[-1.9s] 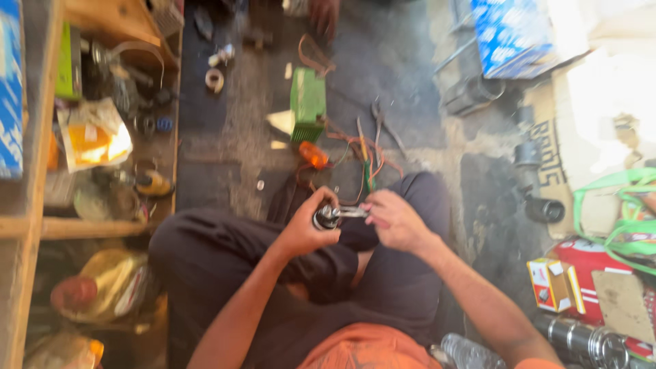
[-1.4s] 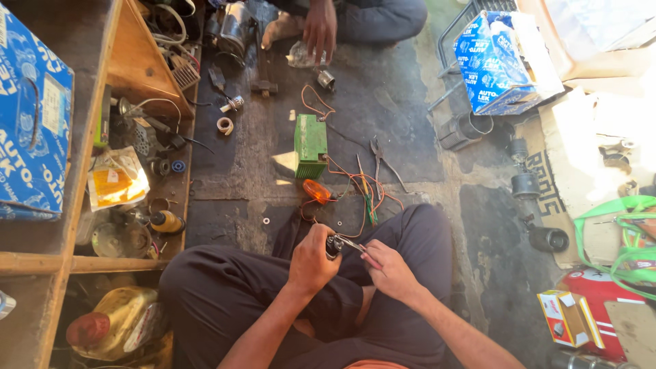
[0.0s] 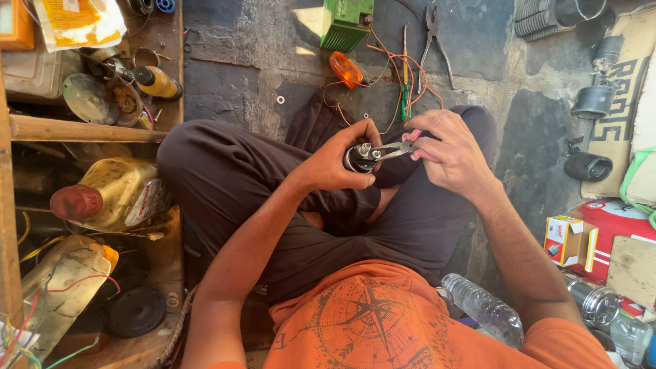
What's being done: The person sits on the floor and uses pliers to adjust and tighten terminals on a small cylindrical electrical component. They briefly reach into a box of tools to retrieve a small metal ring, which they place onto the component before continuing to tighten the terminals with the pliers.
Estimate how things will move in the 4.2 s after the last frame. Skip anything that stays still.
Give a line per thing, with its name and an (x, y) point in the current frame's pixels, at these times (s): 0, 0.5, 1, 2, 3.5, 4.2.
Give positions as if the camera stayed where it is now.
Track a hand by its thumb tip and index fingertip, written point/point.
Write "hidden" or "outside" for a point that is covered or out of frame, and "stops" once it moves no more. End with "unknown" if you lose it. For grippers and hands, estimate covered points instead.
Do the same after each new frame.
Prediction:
black cylindrical solenoid with metal terminals: (360, 158) (359, 159) (359, 154) (365, 143) (354, 147) (345, 157)
pink-handled needle-nose pliers: (404, 148) (403, 150) (400, 149) (399, 148) (400, 150) (385, 157)
left hand: (371, 182)/(375, 152) (369, 183)/(374, 154) (371, 174)/(372, 148) (372, 144)/(364, 127) (360, 171)/(366, 133) (352, 189)/(366, 150)
right hand: (419, 154)/(412, 145) (416, 157)/(410, 146) (413, 157)/(411, 154) (405, 161)/(403, 154) (411, 163)/(407, 157) (406, 165)/(400, 156)

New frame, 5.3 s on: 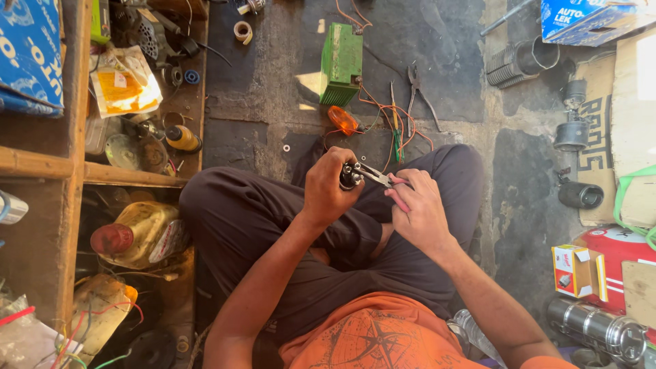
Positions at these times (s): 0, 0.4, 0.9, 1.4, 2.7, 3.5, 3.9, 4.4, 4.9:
pink-handled needle-nose pliers: (386, 181) (388, 181) (405, 164) (389, 186) (384, 186) (382, 188) (378, 190) stops
right hand: (398, 202)/(389, 192) (396, 195)/(394, 190) (415, 193)/(403, 178) (403, 206)/(394, 195) (392, 202)/(387, 191) (393, 207)/(388, 197) (385, 207)/(382, 197) stops

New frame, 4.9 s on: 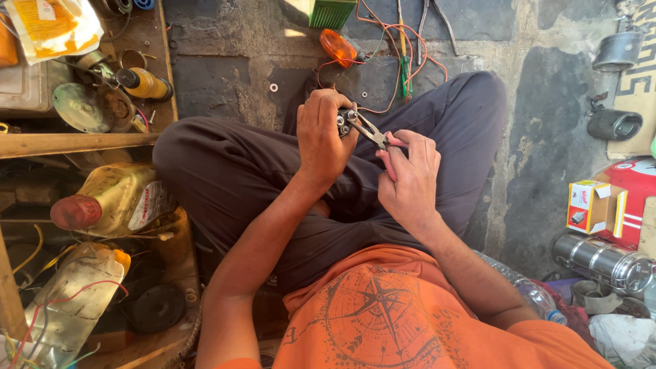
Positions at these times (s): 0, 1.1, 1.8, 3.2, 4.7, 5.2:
black cylindrical solenoid with metal terminals: (344, 121) (346, 123) (346, 125) (346, 125) (350, 126) (357, 130)
pink-handled needle-nose pliers: (380, 140) (381, 141) (383, 139) (383, 137) (403, 129) (416, 111)
left hand: (357, 119)/(348, 105) (357, 122)/(348, 108) (357, 126)/(347, 112) (359, 122)/(354, 112) (361, 135)/(345, 88) (363, 135)/(352, 94)
right hand: (386, 161)/(383, 150) (385, 156)/(386, 156) (385, 152)/(389, 148) (391, 155)/(391, 147) (414, 150)/(407, 143) (403, 152)/(406, 141)

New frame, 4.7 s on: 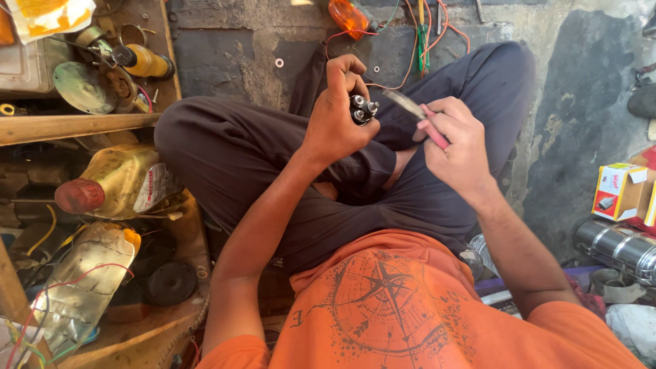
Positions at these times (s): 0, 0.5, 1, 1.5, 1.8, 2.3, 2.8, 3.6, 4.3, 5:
black cylindrical solenoid with metal terminals: (361, 109) (369, 112) (377, 122) (377, 118) (377, 116) (369, 122) (370, 126) (371, 119) (354, 98) (362, 107)
pink-handled needle-nose pliers: (418, 112) (433, 92) (418, 91) (421, 89) (431, 82) (423, 121) (412, 129) (411, 127) (391, 120) (406, 114)
left hand: (372, 117)/(357, 67) (375, 118)/(364, 73) (385, 123)/(379, 82) (382, 121)/(377, 80) (387, 132)/(384, 107) (384, 146)/(386, 131) (383, 151)/(386, 136) (385, 137)/(383, 121) (365, 102)/(357, 86) (381, 123)/(376, 109)
right hand: (430, 134)/(421, 127) (417, 137)/(421, 124) (391, 123)/(401, 110) (390, 121)/(402, 110) (395, 114)/(414, 113) (439, 138)/(430, 130) (421, 138)/(415, 124) (419, 137)/(418, 129) (410, 151)/(399, 141) (425, 130)/(416, 125)

